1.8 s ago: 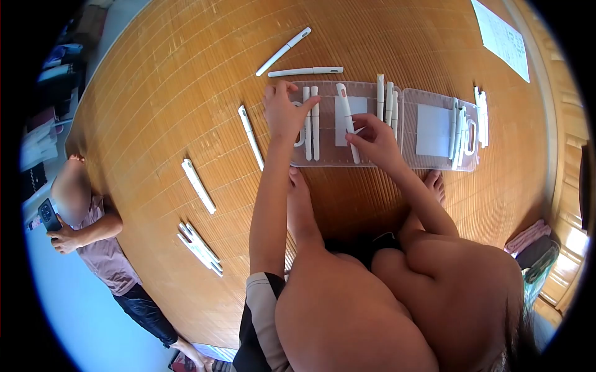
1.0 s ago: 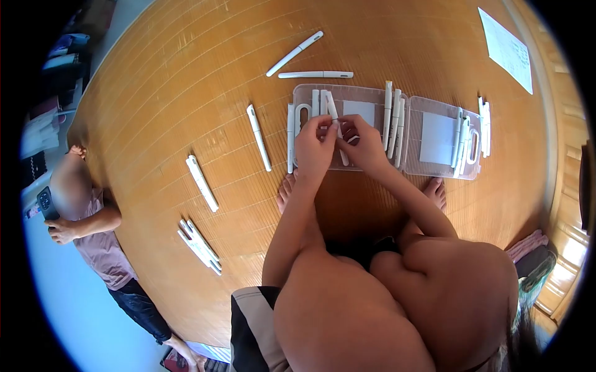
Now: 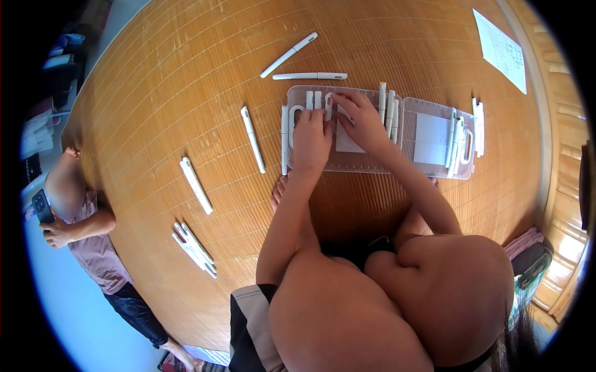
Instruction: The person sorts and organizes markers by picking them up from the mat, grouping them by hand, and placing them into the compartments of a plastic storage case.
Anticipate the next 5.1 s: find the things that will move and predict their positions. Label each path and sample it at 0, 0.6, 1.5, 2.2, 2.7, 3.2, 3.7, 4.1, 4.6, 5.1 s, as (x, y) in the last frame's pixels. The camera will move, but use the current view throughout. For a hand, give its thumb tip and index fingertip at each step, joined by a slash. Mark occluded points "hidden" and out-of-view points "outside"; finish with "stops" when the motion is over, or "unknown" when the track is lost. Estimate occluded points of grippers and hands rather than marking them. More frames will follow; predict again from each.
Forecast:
clear plastic marker case: (385, 132) (385, 132) (385, 132) (385, 132) (385, 131) (375, 107) (387, 103) (416, 129) (427, 156) (428, 165)
white marker with pink end: (328, 113) (325, 111) (326, 122) (326, 122) (326, 122) (331, 106) (345, 108) (373, 131) (376, 168) (373, 182)
white marker with yellow end: (382, 112) (382, 112) (381, 116) (345, 131) (344, 134) (346, 125) (355, 132) (381, 149) (384, 171) (376, 183)
white marker with orange end: (318, 102) (318, 102) (318, 102) (318, 102) (318, 102) (320, 90) (331, 93) (364, 119) (371, 171) (367, 192)
bunch of white markers with green ends: (455, 142) (455, 142) (455, 142) (455, 142) (455, 142) (438, 106) (450, 118) (471, 148) (476, 173) (477, 187)
left hand: (329, 122)/(324, 113) (326, 122)/(323, 116) (336, 159)/(331, 152) (349, 157)/(341, 145) (310, 108)/(295, 99) (296, 114)/(293, 109) (302, 131)/(290, 124) (340, 162)/(311, 150) (358, 191)/(343, 159) (356, 190)/(331, 175)
right hand: (341, 115)/(336, 98) (333, 108)/(327, 97) (378, 88)/(380, 78) (349, 110)/(346, 100) (351, 112)/(346, 97) (353, 121)/(346, 101) (362, 136)/(364, 116) (374, 156)/(387, 143) (371, 176)/(388, 172) (377, 185)/(386, 180)

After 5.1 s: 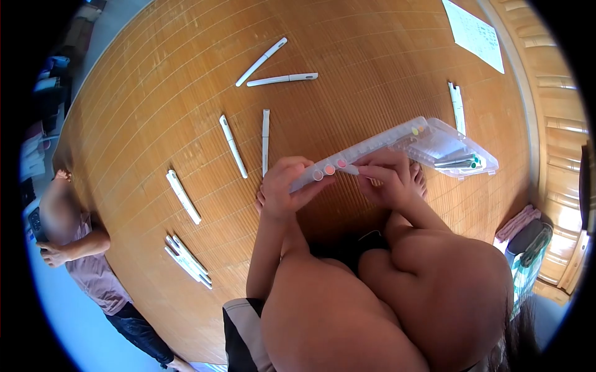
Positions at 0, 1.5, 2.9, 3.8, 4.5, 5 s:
clear plastic marker case: (400, 145) (403, 137) (398, 134) (406, 140) (414, 135) (414, 130)
white marker with pink end: (342, 165) (334, 162) (323, 172) (330, 173) (332, 166) hidden
white marker with orange end: (330, 170) hidden hidden hidden (362, 187) (362, 187)
bunch of white markers with green ends: (457, 162) (462, 154) (461, 140) (459, 153) (419, 155) (419, 155)
left hand: (333, 181)/(303, 165) (321, 178)/(293, 155) (324, 180)/(297, 163) (334, 177)/(307, 168) (331, 167)/(320, 150) (335, 162)/(339, 146)
right hand: (354, 174)/(359, 166) (334, 172)/(342, 159) (324, 179)/(327, 167) (335, 174)/(339, 170) (360, 171)/(360, 162) (357, 174)/(359, 166)

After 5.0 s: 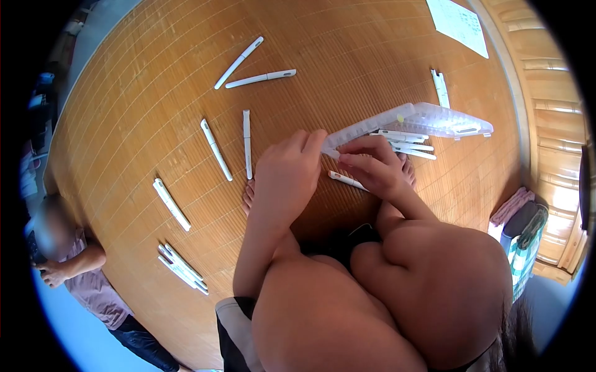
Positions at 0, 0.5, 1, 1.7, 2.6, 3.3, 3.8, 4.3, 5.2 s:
white marker with yellow end: (332, 153) (332, 155) (325, 155) (327, 150) (326, 150) (321, 150) (313, 149) stops
bunch of white markers with green ends: (406, 143) (406, 143) (406, 143) (406, 143) (406, 143) (390, 151) (439, 180) (441, 184) (456, 164)
left hand: (316, 157)/(318, 140) (320, 164)/(317, 138) (321, 162)/(314, 140) (312, 156)/(316, 141) (322, 155)/(323, 135) (324, 154)/(322, 133) (319, 160)/(324, 128) (321, 160)/(322, 127) (335, 158)/(339, 121)
right hand: (341, 167)/(341, 159) (340, 160)/(341, 152) (333, 160)/(327, 151) (331, 159)/(330, 154) (355, 150)/(352, 140) (401, 154)/(395, 140) (402, 169)/(419, 161) (399, 164)/(417, 163) (475, 142)/(470, 137)

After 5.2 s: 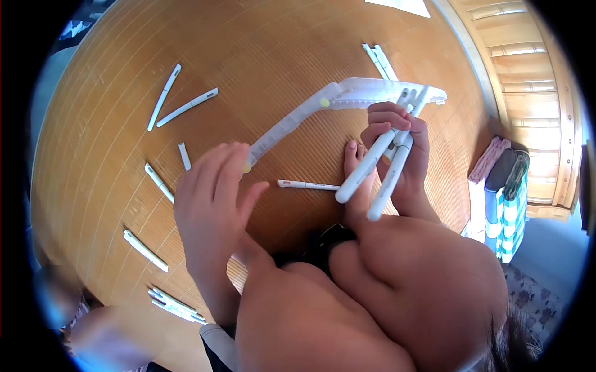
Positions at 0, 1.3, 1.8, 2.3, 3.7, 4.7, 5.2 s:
white marker with orange end: (309, 186) (309, 186) (309, 186) (309, 186) (309, 186) (309, 186) (298, 182)
bunch of white markers with green ends: (391, 152) (401, 139) (394, 136) (402, 139) (435, 161) (425, 148) (420, 160)
white marker with amber end: hidden hidden hidden hidden (372, 172) (274, 197) (257, 231)
left hand: (255, 180)/(242, 143) (390, 157)/(384, 143) (382, 155)/(376, 138) (376, 158)/(369, 152) (411, 187)/(437, 169) (294, 189)/(290, 177) (266, 234)/(270, 225)
right hand: (416, 115)/(409, 111) (439, 124)/(432, 112) (417, 122)/(414, 109) (429, 120)/(424, 119) (395, 148)/(405, 149) (416, 145)/(425, 142) (311, 184)/(306, 172)

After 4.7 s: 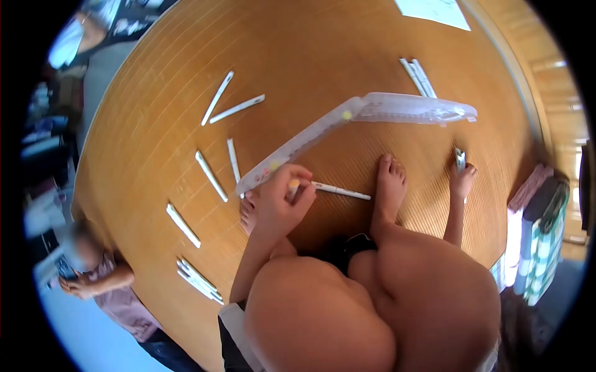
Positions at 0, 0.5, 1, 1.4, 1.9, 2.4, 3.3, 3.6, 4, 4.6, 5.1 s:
white marker with yellow end: (274, 166) (274, 166) (274, 166) (274, 166) (274, 166) (274, 166) (282, 170) (289, 181) (303, 185) (296, 185) (296, 188)
white marker with orange end: (341, 191) (325, 184) (324, 197) (307, 202) (309, 195) (299, 170) (290, 172) (298, 180) (313, 186) (302, 190) (296, 200)
bunch of white markers with green ends: (461, 167) (448, 175) stops
white marker with amber end: (292, 190) (276, 218) (287, 206) (291, 207) (295, 201) (276, 201) (277, 193) (279, 194) (280, 198) (278, 194) (276, 191)
left hand: (311, 186)/(309, 175) (283, 221)/(288, 214) (293, 209)/(292, 187) (297, 209)/(290, 189) (295, 206)/(292, 191) (280, 207)/(272, 199) (281, 198)/(271, 192) (280, 198)/(271, 193) (281, 200)/(272, 194) (279, 198)/(269, 197) (278, 196)/(267, 198)
right hand: (453, 164)/(463, 162) (340, 189)/(336, 177) (327, 200)/(319, 187) (302, 211)/(297, 193) (307, 204)/(295, 193) (294, 169)/(292, 158) (286, 171)/(285, 160) (297, 189)/(292, 177) (297, 198)/(294, 189) (285, 207)/(289, 194) (280, 201)/(280, 188)

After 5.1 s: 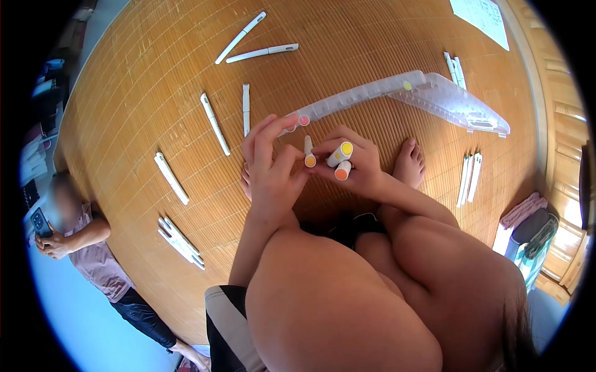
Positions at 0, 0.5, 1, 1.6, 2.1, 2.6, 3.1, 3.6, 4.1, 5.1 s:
white marker with pink end: (304, 120) (304, 121) (304, 122) (304, 122) (304, 124) (306, 127) (315, 135) (319, 137) (320, 137) hidden
white marker with yellow end: (339, 155) (337, 153) (351, 139) (350, 136) (371, 143) (355, 143) (318, 148) (323, 149) (334, 157) (324, 180)
white marker with orange end: (343, 171) (344, 164) (359, 146) (325, 152) (343, 141) (342, 140) (328, 139) (331, 137) (346, 137) (330, 161)
white marker with amber end: (309, 154) (313, 156) (301, 157) (301, 160) (305, 162) (304, 164) (312, 167) (313, 170) (315, 170) (317, 164)
left hand: (308, 160)/(299, 161) (311, 159)/(301, 160) (311, 155)/(296, 157) (311, 156)/(296, 158) (309, 158)/(296, 162) (308, 159)/(297, 161) (310, 167)/(300, 165) (311, 171)/(306, 165) stops
right hand: (311, 168)/(316, 152) (312, 167)/(313, 150) (330, 152)/(331, 145) (333, 153)/(333, 140) (343, 150)/(346, 133) (338, 145)/(341, 131) (328, 138)/(333, 128) (329, 138)/(339, 130) (347, 142)/(354, 133) (328, 163)/(335, 152)

